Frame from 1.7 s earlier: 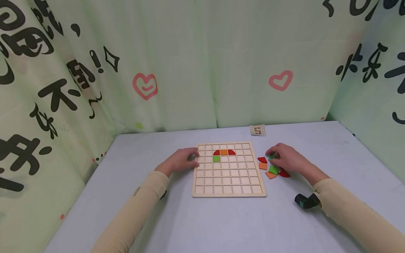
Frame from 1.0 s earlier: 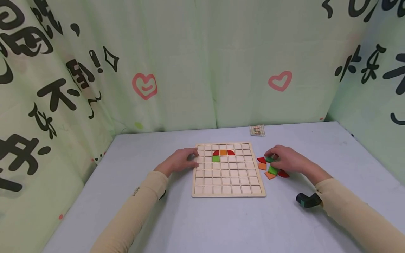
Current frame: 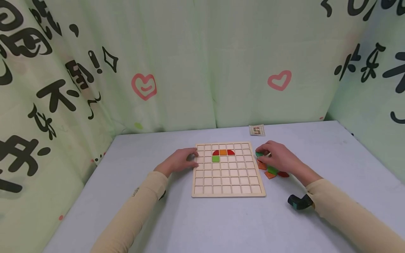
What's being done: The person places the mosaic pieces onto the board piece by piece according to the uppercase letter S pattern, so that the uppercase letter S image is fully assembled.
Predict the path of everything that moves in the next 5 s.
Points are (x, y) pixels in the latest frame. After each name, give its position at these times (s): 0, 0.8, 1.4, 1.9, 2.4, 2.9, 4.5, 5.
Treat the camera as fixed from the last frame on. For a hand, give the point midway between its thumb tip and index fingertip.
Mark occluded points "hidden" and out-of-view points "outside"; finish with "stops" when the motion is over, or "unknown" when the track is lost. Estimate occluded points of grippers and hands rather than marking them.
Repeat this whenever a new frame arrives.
dark green quarter-circle tile: (259, 155) (226, 166) (216, 164) stops
right hand: (261, 156) (229, 166) (220, 165) (221, 165) (220, 165) (221, 165) (266, 160) (271, 162)

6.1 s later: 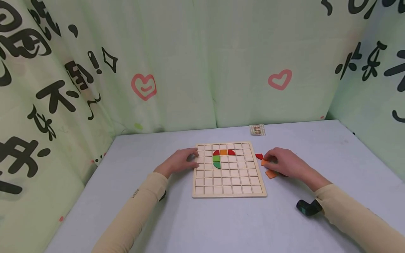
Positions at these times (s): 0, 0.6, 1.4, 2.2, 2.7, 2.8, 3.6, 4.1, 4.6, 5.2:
orange square tile: (265, 162) (271, 156) (259, 156) (235, 163) (228, 166) (227, 166) stops
right hand: (269, 163) (272, 156) (261, 155) (238, 164) (230, 167) (230, 166) (228, 165) (228, 165) (228, 165) (245, 155)

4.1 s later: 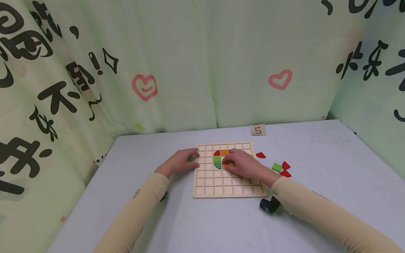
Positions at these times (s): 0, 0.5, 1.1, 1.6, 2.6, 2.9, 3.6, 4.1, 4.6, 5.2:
right hand: (229, 165) (229, 165) (245, 155) (265, 152) (266, 155) (266, 155) (265, 157) (266, 156) (265, 156) (259, 154)

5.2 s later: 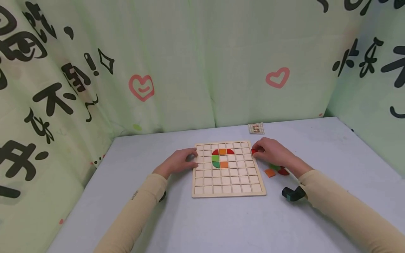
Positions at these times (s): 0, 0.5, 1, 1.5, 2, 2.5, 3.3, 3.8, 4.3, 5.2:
red quarter-circle tile: (254, 151) (236, 162) (232, 164) stops
light green square tile: (275, 167) (275, 167) (275, 167) (275, 167) (275, 167) (275, 167) (275, 167) (275, 165) (273, 162) (270, 155)
right hand: (257, 153) (240, 163) (236, 164) (236, 164) (236, 164) (236, 164) (273, 148) (277, 162) (275, 162) (273, 155)

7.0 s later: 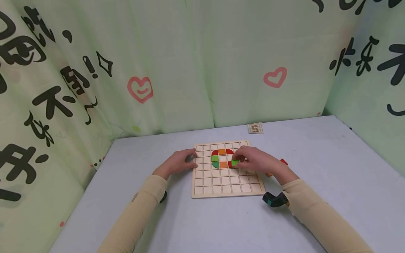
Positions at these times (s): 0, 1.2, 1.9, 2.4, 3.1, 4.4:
light green square tile: (235, 163) (233, 170) stops
right hand: (239, 163) (237, 171) (239, 171) (242, 166) (275, 156) (280, 159)

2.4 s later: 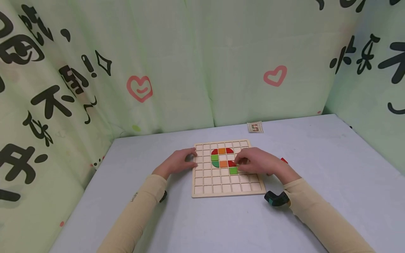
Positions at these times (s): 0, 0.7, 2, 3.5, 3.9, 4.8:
red quarter-circle tile: (284, 160) (284, 160) (279, 157) (263, 156) (243, 166) (234, 179)
right hand: (242, 166) (275, 156) (280, 158) (265, 157) (246, 167) (239, 180)

